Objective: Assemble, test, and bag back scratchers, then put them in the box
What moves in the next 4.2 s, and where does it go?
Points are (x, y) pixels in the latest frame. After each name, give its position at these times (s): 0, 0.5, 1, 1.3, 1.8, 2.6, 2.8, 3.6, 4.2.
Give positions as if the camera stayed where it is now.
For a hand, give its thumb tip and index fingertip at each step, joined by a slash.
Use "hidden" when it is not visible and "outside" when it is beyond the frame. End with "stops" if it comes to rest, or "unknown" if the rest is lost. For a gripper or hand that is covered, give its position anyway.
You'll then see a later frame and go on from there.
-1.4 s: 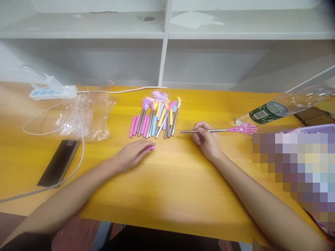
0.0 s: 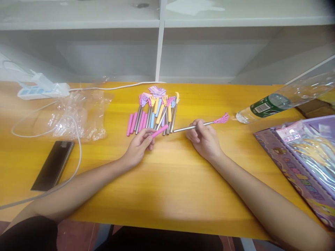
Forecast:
metal back scratcher rod with pink claw: (202, 125) (204, 126) (206, 127) (209, 129) (204, 131) (196, 128) (194, 132) (190, 139) (189, 143)
pink handle grip: (158, 132) (162, 140) (163, 143) (163, 144) (163, 146) (158, 140) (157, 138) (157, 142) (158, 143)
left hand: (154, 136)/(155, 134) (158, 142)/(165, 139) (159, 144)/(166, 143) (160, 146)/(166, 145) (161, 148)/(168, 146) (157, 140)/(161, 141) (156, 138)/(158, 140) (155, 142)/(157, 143) (156, 144)/(158, 144)
right hand: (199, 120)/(195, 127) (203, 119)/(195, 127) (203, 122)/(195, 130) (204, 125)/(191, 133) (197, 128)/(185, 135) (203, 131)/(204, 124) (196, 134)/(197, 131) (189, 140)/(190, 141) (189, 145)/(186, 144)

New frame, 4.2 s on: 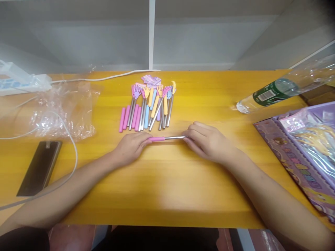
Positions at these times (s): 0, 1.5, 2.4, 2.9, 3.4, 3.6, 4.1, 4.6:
metal back scratcher rod with pink claw: (186, 137) (179, 143) (178, 146) (178, 143) (174, 144) (175, 144) (175, 147) (174, 147)
pink handle grip: (153, 139) (154, 145) (156, 149) (156, 145) (154, 148) stops
left hand: (151, 140)/(153, 140) (153, 147)/(153, 146) (154, 151)/(154, 149) (155, 149)/(156, 146) (157, 151)/(160, 148) stops
right hand: (186, 140)/(183, 139) (178, 145)/(176, 144) (178, 148)/(173, 147) (175, 145)/(171, 144) (172, 147)/(168, 145) (171, 146)/(167, 143) (175, 147)/(172, 146) (174, 150)/(170, 148)

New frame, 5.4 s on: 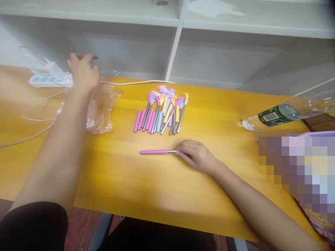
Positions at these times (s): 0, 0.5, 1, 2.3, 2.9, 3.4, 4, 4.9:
metal back scratcher rod with pink claw: (179, 151) (179, 151) (179, 151) (179, 149) (186, 148) (183, 148) (185, 149) (188, 137)
pink handle grip: (154, 152) (154, 151) (154, 151) (154, 150) (163, 152) (167, 152) (162, 155) (178, 161)
clear plastic sleeve bag: hidden (108, 84) (105, 90) (88, 53) (178, 106) (187, 117) (201, 122) (164, 122)
pile of clear plastic bags: (95, 109) (95, 111) (92, 116) stops
left hand: (100, 68)/(98, 59) (105, 90)/(102, 88) (98, 100)/(96, 96) (69, 63)/(67, 61) (170, 138)/(163, 133) (170, 149)/(165, 142) (171, 157)/(176, 152) (164, 140)/(162, 127)
right hand: (177, 153)/(175, 153) (177, 153)/(175, 152) (177, 153)/(176, 152) (178, 152)/(175, 151) (185, 146)/(186, 150) (183, 150)/(182, 145) (196, 133)/(192, 138) (190, 142)/(183, 142)

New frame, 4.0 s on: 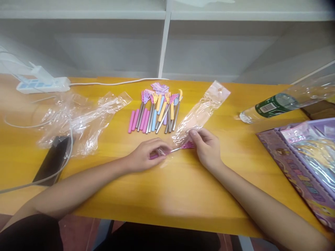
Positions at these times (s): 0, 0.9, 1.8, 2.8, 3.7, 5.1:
metal back scratcher rod with pink claw: (181, 148) (184, 135) (166, 147) (167, 142) (166, 141) (157, 138)
pink handle grip: (157, 155) (175, 161) hidden hidden hidden (174, 150)
clear plastic sleeve bag: (195, 119) (157, 122) (153, 117) (150, 116) (140, 114) (131, 121)
left hand: (167, 158)/(172, 152) (159, 140)/(156, 127) (159, 139)/(157, 123) (158, 140)/(158, 127) (157, 137)/(158, 124) (158, 144)/(167, 139)
right hand: (190, 130)/(187, 136) (186, 140)/(179, 140) (172, 154)/(172, 154) (173, 151)/(171, 149) (174, 152)/(172, 149) (175, 153)/(177, 151)

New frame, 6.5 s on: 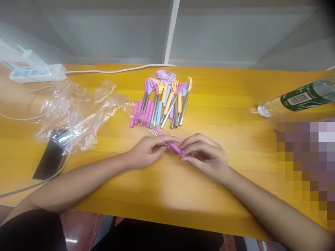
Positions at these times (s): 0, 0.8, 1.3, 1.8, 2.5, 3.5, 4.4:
metal back scratcher rod with pink claw: (147, 123) (144, 120) (147, 119) (149, 115) (157, 110) (166, 113) (171, 108)
pink handle grip: (170, 143) (166, 143) (167, 145) (171, 141) (166, 135) (170, 144) (173, 140)
clear plastic sleeve bag: (139, 119) (143, 120) (147, 121) (150, 118) (158, 117) (166, 119) (170, 114)
left hand: (168, 148)/(182, 142) (167, 159)/(188, 143) (166, 166)/(198, 165) (167, 145)/(174, 139) (167, 139)/(166, 133) (169, 148)/(174, 140) (172, 155)/(179, 138)
right hand: (181, 159)/(181, 155) (179, 159)/(179, 151) (176, 163)/(171, 143) (178, 157)/(173, 140) (178, 162)/(172, 159) (175, 161)/(173, 158) (176, 153)/(178, 145)

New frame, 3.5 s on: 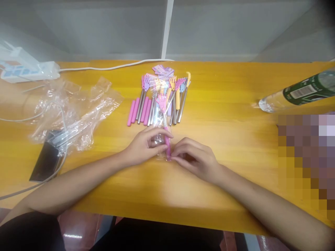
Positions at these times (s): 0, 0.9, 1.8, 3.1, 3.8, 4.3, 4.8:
metal back scratcher rod with pink claw: (163, 110) (168, 105) (174, 107) (176, 114) (174, 113) (172, 120) (171, 152)
pink handle grip: (168, 143) (171, 139) (173, 142) (172, 152) (172, 149) (169, 155) (162, 187)
clear plastic sleeve bag: (163, 117) (167, 111) (174, 117) (174, 125) (172, 124) (171, 129) (167, 159)
left hand: (166, 147)/(172, 138) (170, 153)/(177, 136) (171, 156)/(176, 133) (173, 161)/(178, 138) (172, 156)/(165, 151) (168, 143)/(167, 129) (167, 171)/(159, 165)
right hand: (173, 160)/(171, 157) (174, 151)/(176, 143) (173, 155)/(177, 161) (173, 161)/(172, 167) (174, 159)/(177, 166) (174, 167)/(168, 171) (189, 136)/(183, 125)

